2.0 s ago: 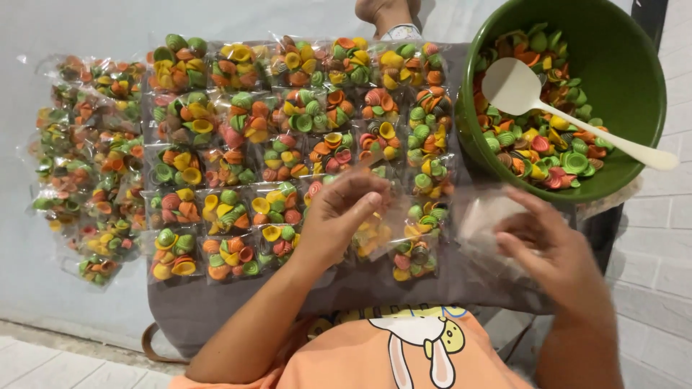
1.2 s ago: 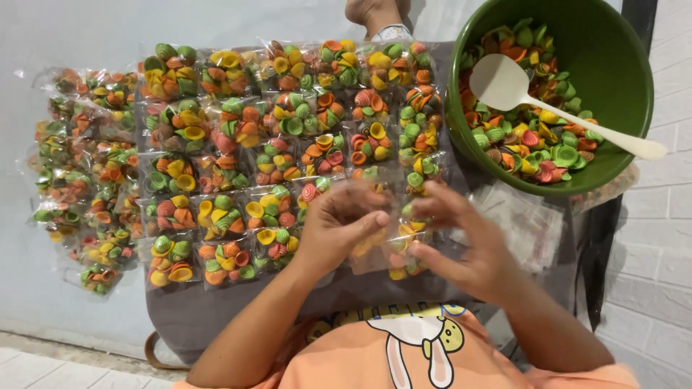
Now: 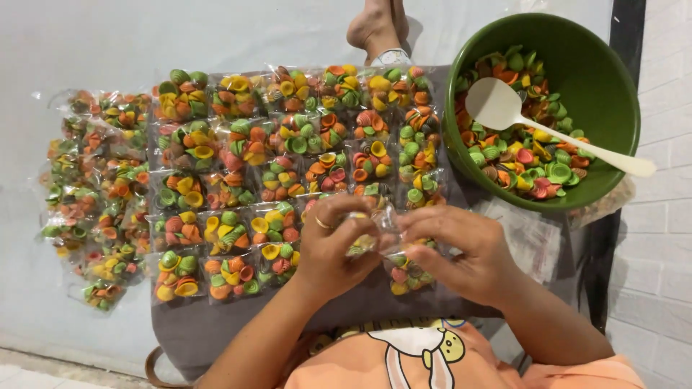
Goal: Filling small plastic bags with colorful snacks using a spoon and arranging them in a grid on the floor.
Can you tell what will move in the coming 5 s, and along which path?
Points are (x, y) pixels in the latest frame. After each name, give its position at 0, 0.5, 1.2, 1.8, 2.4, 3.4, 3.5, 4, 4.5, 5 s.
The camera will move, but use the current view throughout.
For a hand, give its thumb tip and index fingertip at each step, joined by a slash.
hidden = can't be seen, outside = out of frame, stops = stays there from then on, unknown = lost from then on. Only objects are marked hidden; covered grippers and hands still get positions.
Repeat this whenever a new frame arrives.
small clear plastic bag: (386, 227) (397, 248) (388, 202) (382, 206) (386, 209) (379, 249) (381, 249) (391, 241) stops
left hand: (388, 233)/(375, 230) (400, 280)/(393, 236) (373, 225)/(359, 180) (375, 222)/(357, 184) (376, 224)/(357, 189) (388, 289)/(389, 190) (391, 282)/(385, 186) (395, 283)/(394, 198) (398, 281)/(397, 212) (392, 271)/(397, 213)
right hand: (407, 253)/(403, 236) (421, 246)/(413, 245) (465, 208)/(468, 172) (394, 213)/(394, 185) (405, 238)/(398, 205) (418, 273)/(398, 253) (415, 273)/(393, 249) (422, 268)/(398, 258) (419, 267)/(397, 251) (426, 270)/(400, 254)

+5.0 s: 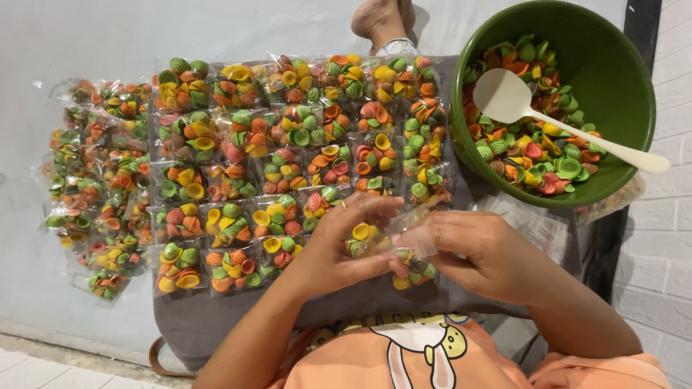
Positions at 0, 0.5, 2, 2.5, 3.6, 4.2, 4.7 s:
white plastic spoon: (526, 110) (526, 110) (573, 79) (552, 115) (535, 158) (564, 146) (508, 162)
small clear plastic bag: (397, 233) (394, 233) (380, 216) (381, 217) (380, 212) (378, 207) (383, 217)
left hand: (395, 264)/(401, 205) (395, 254)/(397, 209) (386, 246)/(379, 206) (388, 246)/(378, 206) (387, 243)/(378, 203) (386, 237)/(381, 199) (388, 240)/(393, 200)
right hand: (431, 264)/(404, 247) (425, 265)/(401, 249) (633, 123)/(623, 102) (628, 144)/(615, 122) (617, 177)/(600, 163) (640, 167)/(628, 160) (597, 167)/(582, 156)

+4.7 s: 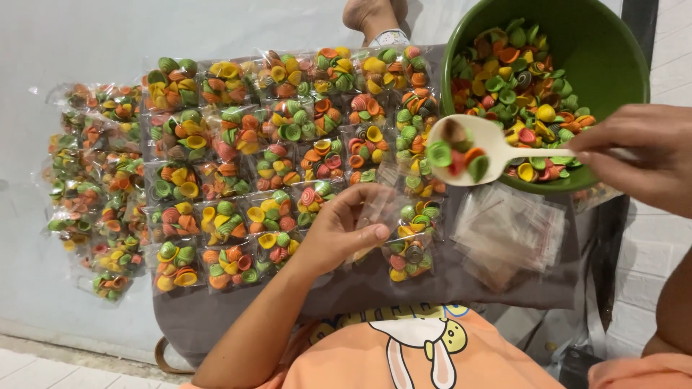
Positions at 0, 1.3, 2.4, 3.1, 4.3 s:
white plastic spoon: (504, 152) (457, 171) (582, 97) (548, 113) (530, 131)
small clear plastic bag: (378, 211) (393, 217) (368, 185) (357, 188) (366, 179)
left hand: (384, 234)/(388, 194) (393, 251)/(401, 190) (362, 201)/(362, 167) (368, 217)/(359, 162) (371, 209)/(368, 172)
right hand: (594, 154)/(579, 143) (548, 170)/(537, 162) (657, 119)/(654, 112) (619, 127)/(610, 120) (603, 139)/(595, 134)

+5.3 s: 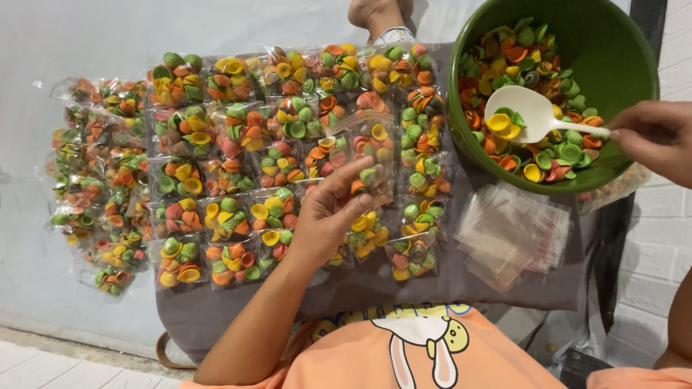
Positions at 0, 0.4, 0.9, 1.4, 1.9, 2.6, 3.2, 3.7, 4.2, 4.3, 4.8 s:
white plastic spoon: (549, 122) (550, 122) (552, 120) (555, 120) (556, 118) (564, 116) (540, 122) (502, 126) (582, 84) (579, 83) (557, 90)
small clear plastic bag: (370, 173) (363, 176) (349, 170) (348, 170) (352, 166) (359, 171) (398, 198) (407, 198) (347, 177) (375, 180) (358, 172)
left hand: (369, 203)/(369, 160) (367, 204)/(362, 172) (360, 199)/(359, 161) (352, 193)/(353, 162) (351, 191)/(354, 150) (366, 204)/(357, 167) (388, 229)/(393, 192) (391, 231)/(394, 186) (375, 217)/(360, 168) (377, 218)/(362, 165) (369, 204)/(365, 164)
right hand: (620, 137)/(611, 131) (620, 136)/(612, 132) (620, 133)/(613, 130) (624, 133)/(619, 130) (625, 133)/(620, 130) (632, 134)/(627, 129) (629, 137)/(617, 129) (595, 151)/(589, 137) (654, 121)/(645, 108) (647, 116)/(639, 108) (614, 119)/(611, 112)

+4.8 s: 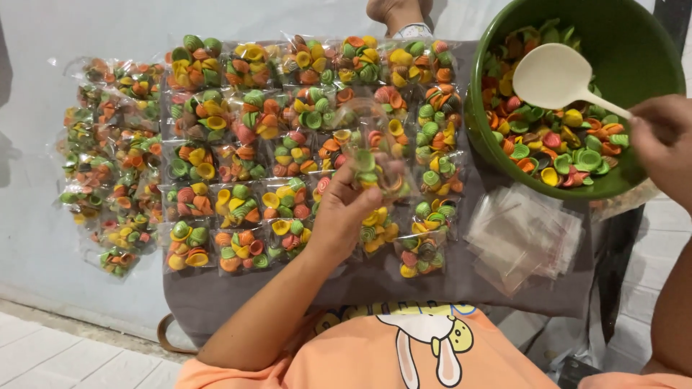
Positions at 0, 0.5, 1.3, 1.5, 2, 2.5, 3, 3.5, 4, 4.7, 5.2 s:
white plastic spoon: (581, 92) (544, 99) stops
small clear plastic bag: (374, 166) (379, 172) (401, 186) (404, 190) (403, 193) (397, 193) (397, 186) (402, 188) (408, 198) (427, 239) (432, 237)
left hand: (384, 199)/(382, 159) (383, 198)/(385, 170) (398, 199)/(393, 185) (400, 199)/(393, 184) (404, 206)/(397, 183) (405, 205)/(396, 179) (385, 188)/(381, 175) (387, 189)/(385, 176) (390, 191)/(386, 181) (404, 225)/(401, 217) (401, 230)/(411, 199)
right hand: (639, 124)/(636, 117) (601, 126)/(610, 102) (400, 216)/(400, 167) (407, 208)/(404, 171) (415, 193)/(412, 181) (414, 195)/(413, 184) (419, 185)/(414, 179) (418, 190)/(417, 178) (436, 195)/(432, 181) (449, 229)/(448, 215) (462, 226)/(452, 242)

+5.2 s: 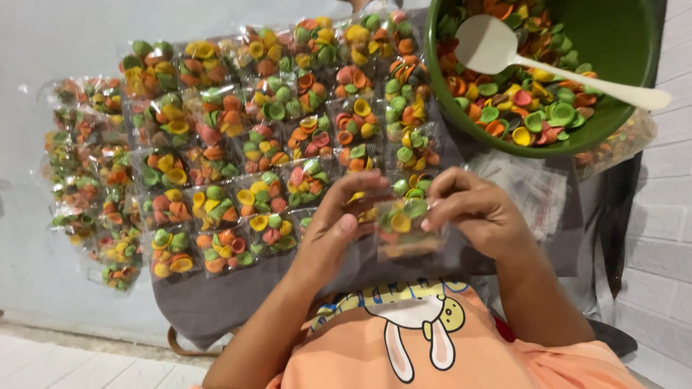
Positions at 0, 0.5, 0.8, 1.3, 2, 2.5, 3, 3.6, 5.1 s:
small clear plastic bag: (408, 225) (388, 196) (386, 185) (414, 180) (250, 131) (303, 78) (329, 79) (332, 92) (332, 92)
left hand: (371, 222)/(381, 189) (382, 215)/(372, 183) (386, 218)/(363, 171) (385, 231)/(349, 176) (248, 170)/(216, 131) (320, 92)/(296, 43) (322, 98)/(316, 87) (289, 152)/(293, 143) (362, 172)/(359, 162)
right hand: (438, 210)/(428, 228) (448, 199)/(431, 200) (391, 221)/(393, 193) (418, 203)/(428, 178) (437, 223)/(441, 175) (465, 226)/(475, 183) (489, 221)/(499, 182) (504, 224)/(516, 208) (387, 175)/(389, 143)

